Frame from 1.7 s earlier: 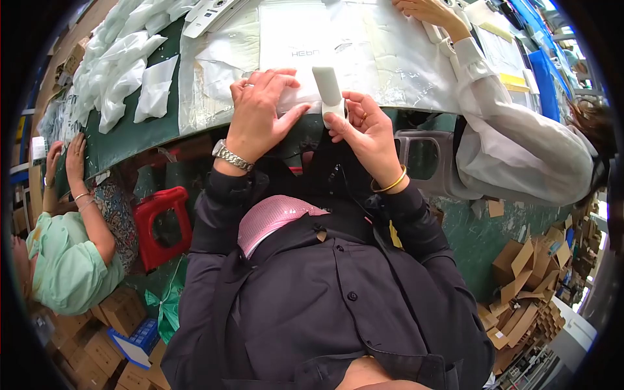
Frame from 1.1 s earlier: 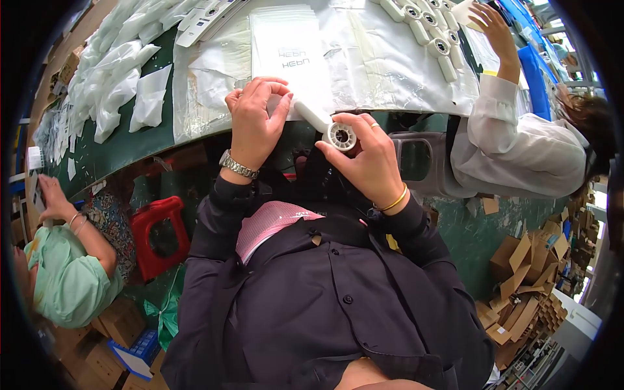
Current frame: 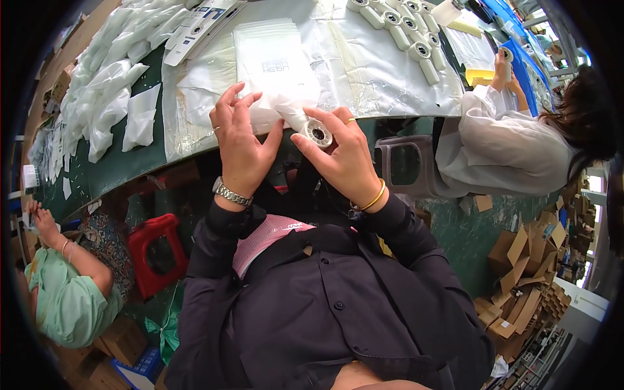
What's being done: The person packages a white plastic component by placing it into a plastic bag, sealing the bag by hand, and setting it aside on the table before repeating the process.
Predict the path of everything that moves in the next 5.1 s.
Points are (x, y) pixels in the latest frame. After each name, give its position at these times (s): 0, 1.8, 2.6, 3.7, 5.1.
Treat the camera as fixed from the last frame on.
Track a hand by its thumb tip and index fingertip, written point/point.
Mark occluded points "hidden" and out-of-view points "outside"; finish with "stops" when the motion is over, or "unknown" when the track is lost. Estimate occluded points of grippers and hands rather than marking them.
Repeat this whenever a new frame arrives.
white plastic component with round head: (308, 126) (321, 40) (296, 36) (278, 69) (272, 78)
translucent plastic bag: (279, 82) (316, 48) (294, 45) (271, 77) (274, 93)
left hand: (271, 119)/(262, 97) (304, 105)/(302, 110) (283, 85)/(283, 100) (250, 109)/(262, 129) (254, 130)/(262, 145)
right hand: (297, 140)/(307, 109) (328, 74)/(342, 40) (315, 69)/(319, 41) (294, 96)/(296, 75) (269, 143)/(274, 135)

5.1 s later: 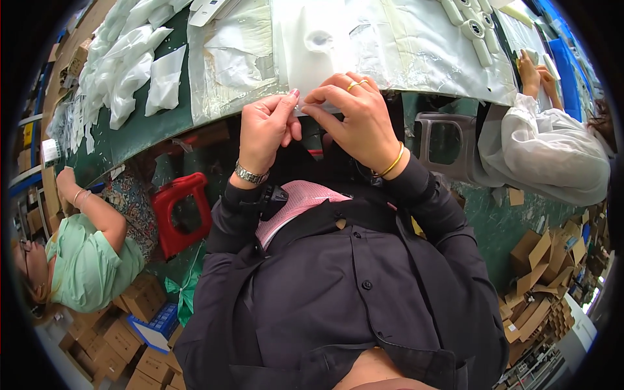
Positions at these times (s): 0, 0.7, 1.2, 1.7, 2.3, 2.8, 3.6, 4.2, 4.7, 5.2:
white plastic component with round head: (315, 37) (313, 42) (310, 43) (313, 43) (319, 45) (320, 48) (316, 53) (198, 57) (149, 79) (148, 92)
translucent plastic bag: (317, 54) (312, 54) (313, 62) (312, 60) (315, 39) (319, 39) (319, 37) (201, 51) (152, 76) (148, 92)
left hand: (293, 92)/(302, 108) (293, 93)/(304, 115) (281, 96)/(284, 117) (262, 94)/(259, 76) (299, 73)/(298, 66) (298, 43)/(291, 50) (336, 52)/(309, 24) (213, 60)/(184, 53) (167, 84)/(145, 77) (227, 58)/(212, 46)
right hand: (311, 107)/(316, 100) (301, 112)/(308, 106) (407, 78)/(405, 78) (369, 100)/(367, 78) (348, 68)/(350, 65) (344, 43)/(353, 51) (363, 34)/(367, 32) (356, 40)/(361, 38) (358, 38)/(363, 38) (403, 12)/(412, 3)

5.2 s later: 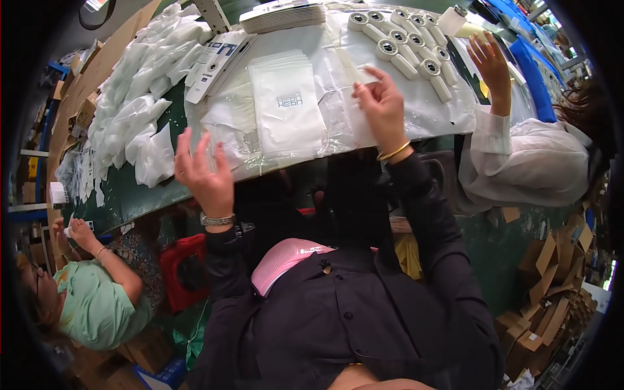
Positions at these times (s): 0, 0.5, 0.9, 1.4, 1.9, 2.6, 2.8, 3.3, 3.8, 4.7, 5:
white plastic component with round head: (395, 56) (372, 69) (363, 95) (304, 151) (304, 151) (301, 186) (302, 181) (296, 169) (289, 163) (272, 135) (263, 132)
translucent plastic bag: (290, 109) (290, 109) (290, 109) (289, 118) (287, 118) (287, 117) (287, 119) (284, 124) (272, 124) (264, 133) (266, 133)
left hand: (219, 146)/(206, 135) (263, 154)/(257, 142) (281, 165)/(276, 153) (280, 158)/(279, 152) (278, 154)/(275, 152) (281, 148)/(275, 145) (286, 154)/(280, 150) (279, 165)/(262, 155) (277, 167)/(274, 167) (272, 183)/(278, 187) (275, 175)/(278, 180)
right hand: (353, 84)/(361, 71) (362, 67)/(381, 64) (345, 107)/(358, 89) (301, 172)/(316, 142) (305, 173)/(316, 147) (306, 210)/(307, 168) (301, 205)/(304, 158) (295, 191)/(300, 155) (292, 187)/(296, 157) (287, 147)/(283, 124) (288, 154)/(279, 138)

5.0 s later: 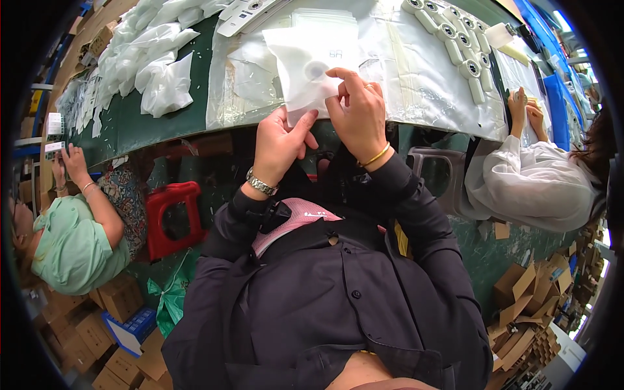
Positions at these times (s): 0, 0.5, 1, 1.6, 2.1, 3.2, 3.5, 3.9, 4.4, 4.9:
white plastic component with round head: (311, 66) (320, 76) (318, 72) (313, 77) (310, 80) (304, 92) (307, 92) (306, 91) (309, 92) (310, 85)
translucent plastic bag: (307, 72) (326, 81) (322, 86) (317, 90) (310, 89) (299, 106) (303, 103) (305, 86) (309, 82) (314, 76)
left hand: (312, 113)/(312, 121) (318, 104)/(323, 112) (302, 117)/(301, 130) (285, 117)/(288, 130) (284, 122)/(288, 139) (257, 134)/(257, 125) (278, 133)/(288, 116) (286, 119)/(287, 113) (287, 90)/(282, 99) (292, 81)/(274, 82)
right hand: (333, 95)/(329, 75) (350, 113)/(352, 92) (354, 132)/(360, 113) (325, 135)/(328, 126) (287, 141)/(295, 132) (364, 127)/(364, 110) (336, 142)/(317, 126) (325, 122)/(323, 114) (329, 90)/(338, 101) (342, 86)/(354, 94)

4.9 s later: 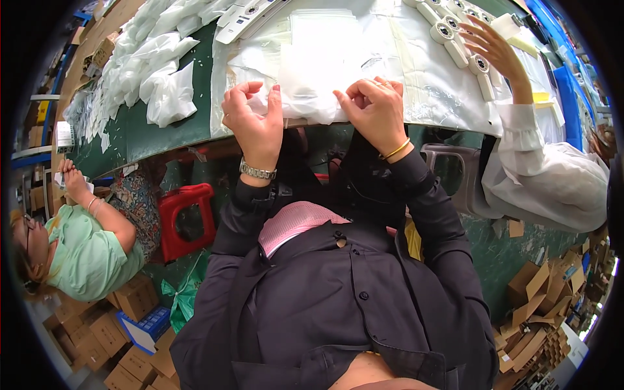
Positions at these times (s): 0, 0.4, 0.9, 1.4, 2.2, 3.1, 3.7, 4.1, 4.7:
white plastic component with round head: (306, 93) (299, 89) (165, 95) (156, 92) (146, 89) stops
translucent plastic bag: (310, 83) (311, 80) (172, 92) (160, 91) (147, 89) stops
white plastic component with round head: (449, 42) (449, 42) (449, 42) (449, 42) (449, 42) (457, 31) (427, 54) (426, 51) (419, 55)
left hand: (287, 90)/(269, 92) (309, 103)/(280, 79) (191, 100)/(168, 83) unknown
right hand: (339, 91)/(353, 99) (349, 87)/(359, 95) (347, 89)/(359, 98) (352, 87)/(363, 97) (371, 74)/(376, 83) (448, 24)/(459, 32) (409, 66)/(424, 45) (414, 63)/(425, 35) unknown

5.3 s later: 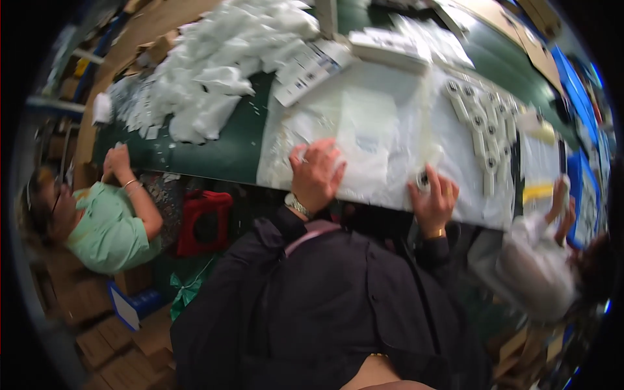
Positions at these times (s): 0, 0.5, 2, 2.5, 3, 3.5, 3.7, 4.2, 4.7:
white plastic component with round head: (425, 173) (420, 187) (374, 200) (370, 201) (367, 189) (367, 180) (364, 180) (366, 151) (364, 146)
left hand: (343, 164)/(339, 151) (336, 174)/(338, 164) (362, 171)/(363, 168) (363, 171)/(365, 168) (360, 176)/(362, 163) (357, 183)/(356, 191) (352, 183)/(356, 189) (347, 188)/(350, 195) (334, 177)/(336, 181)
right hand: (414, 181)/(429, 164) (407, 195)/(424, 180) (370, 216)/(376, 194) (364, 219)/(372, 190) (363, 205)/(376, 174) (366, 195)/(377, 173) (363, 195)/(372, 176) (370, 162)/(386, 144) (378, 191)/(383, 184)

